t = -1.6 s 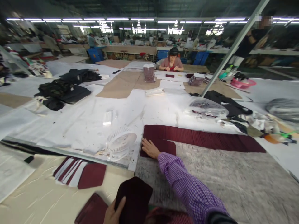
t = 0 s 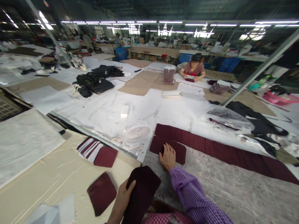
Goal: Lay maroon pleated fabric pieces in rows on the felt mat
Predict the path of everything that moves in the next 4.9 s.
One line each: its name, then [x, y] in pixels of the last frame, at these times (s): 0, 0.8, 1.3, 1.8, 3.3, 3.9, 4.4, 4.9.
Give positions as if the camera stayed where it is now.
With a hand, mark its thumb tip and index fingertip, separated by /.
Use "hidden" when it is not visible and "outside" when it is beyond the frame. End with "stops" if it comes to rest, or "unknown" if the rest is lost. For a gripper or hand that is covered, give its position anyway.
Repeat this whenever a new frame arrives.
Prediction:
maroon fabric stack, fanned edges: [142, 192] [135, 194] [137, 193] [135, 196] [132, 201] [131, 208] [158, 183] [158, 183]
left hand: [136, 179]/[137, 175] [130, 183]/[131, 181] [131, 182]/[132, 180] [131, 182]/[132, 178] [134, 181]/[137, 175] [135, 183]/[137, 177] [155, 173]/[160, 170] [165, 167]/[165, 165]
right hand: [162, 152]/[164, 145] [176, 155]/[175, 148] [177, 157]/[172, 149] [172, 154]/[171, 150] [175, 154]/[171, 148] [172, 156]/[170, 149] [172, 157]/[170, 150] [169, 154]/[169, 148]

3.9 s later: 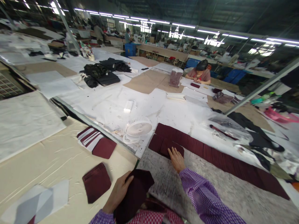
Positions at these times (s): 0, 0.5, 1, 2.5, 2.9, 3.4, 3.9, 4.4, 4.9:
maroon fabric stack, fanned edges: [135, 193] [163, 173] [163, 173] [144, 166] [152, 170] [200, 211] outside outside [199, 218]
maroon overlapping fabric pieces: [166, 147] [166, 147] [166, 146] [166, 148] [183, 159] [183, 159] [183, 159] hidden hidden
left hand: [133, 175]/[135, 170] [153, 169]/[158, 167] [163, 165]/[163, 163] [135, 151]/[133, 148] [141, 150]/[142, 144] [178, 169]/[171, 146] [204, 201]/[206, 181] [198, 199]/[201, 184] [188, 189]/[191, 176]
right hand: [170, 156]/[169, 149] [170, 157]/[168, 149] [168, 153]/[168, 147] [173, 147]/[173, 144] [160, 161]/[156, 145] [205, 188]/[210, 160] [219, 204]/[211, 196] [209, 195]/[216, 180] [209, 206]/[210, 194]

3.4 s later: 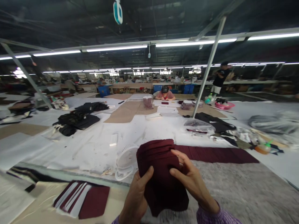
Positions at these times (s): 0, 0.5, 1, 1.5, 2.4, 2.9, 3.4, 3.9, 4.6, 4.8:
maroon fabric stack, fanned edges: [162, 175] [172, 184] [168, 185] [163, 180] [160, 176] [159, 179] [157, 180] [156, 178] [156, 184] [154, 181]
left hand: [153, 165]/[150, 155] [168, 173]/[170, 164] [165, 175]/[168, 167] [160, 173]/[163, 166] [155, 168]/[151, 153] [155, 169]/[153, 154] [154, 169]/[154, 155] [154, 169]/[154, 155] [155, 175]/[159, 167] [151, 170]/[153, 163]
right hand: [171, 168]/[171, 151] [179, 173]/[179, 174] [175, 172]/[177, 161] [174, 177]/[176, 172] [168, 171]/[165, 170] [169, 172]/[167, 174] [171, 169]/[172, 156] [168, 166]/[168, 167] [164, 171]/[164, 163] [169, 174]/[169, 175]

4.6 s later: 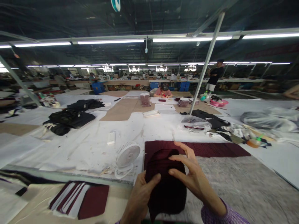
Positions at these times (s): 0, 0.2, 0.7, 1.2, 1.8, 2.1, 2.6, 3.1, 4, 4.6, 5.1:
maroon fabric stack, fanned edges: [166, 183] [163, 179] [159, 174] [166, 179] [165, 178] [166, 183] [166, 183] [166, 183] [161, 183] [158, 178] [164, 179]
left hand: [162, 173]/[165, 164] [157, 169]/[159, 161] [152, 164]/[149, 151] [159, 168]/[157, 154] [157, 167]/[154, 152] [158, 173]/[158, 158] [158, 170]/[157, 156] [160, 172]/[160, 159] [153, 171]/[156, 164] [151, 166]/[151, 156] [156, 167]/[154, 155]
right hand: [170, 169]/[170, 161] [175, 172]/[175, 173] [175, 189]/[172, 194] [174, 169]/[173, 174] [173, 169]/[171, 171] [177, 165]/[177, 150] [172, 167]/[169, 160] [174, 164]/[170, 160] [171, 169]/[167, 160] [169, 179]/[161, 166] [170, 164]/[166, 163]

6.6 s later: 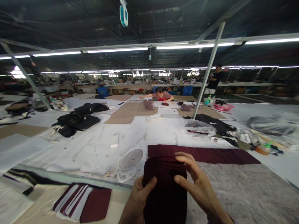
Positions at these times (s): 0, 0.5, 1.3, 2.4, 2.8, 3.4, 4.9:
maroon fabric stack, fanned edges: [165, 190] [160, 185] [159, 183] [162, 185] [188, 176] [182, 170] [175, 165]
left hand: [158, 176]/[161, 170] [152, 172]/[154, 169] [150, 170]/[150, 161] [153, 170]/[151, 159] [146, 175]/[148, 173] [138, 185]/[137, 181] [138, 186]/[137, 180]
right hand: [175, 175]/[176, 160] [172, 177]/[164, 169] [169, 175]/[162, 169] [169, 170]/[169, 158] [189, 165]/[187, 164] [178, 162]/[181, 164] [172, 159]/[171, 157]

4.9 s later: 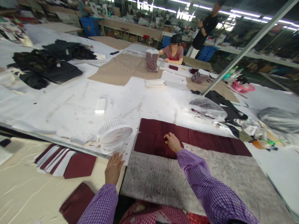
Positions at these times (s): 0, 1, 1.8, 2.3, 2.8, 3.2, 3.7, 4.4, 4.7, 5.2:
right hand: [165, 140]/[165, 137] [179, 143]/[182, 141] [177, 143]/[179, 140] [178, 144]/[180, 141] [182, 147]/[183, 143] [182, 147]/[182, 142] [169, 141]/[167, 137] [172, 142]/[172, 138] [175, 142]/[176, 140] [174, 141]/[176, 141]

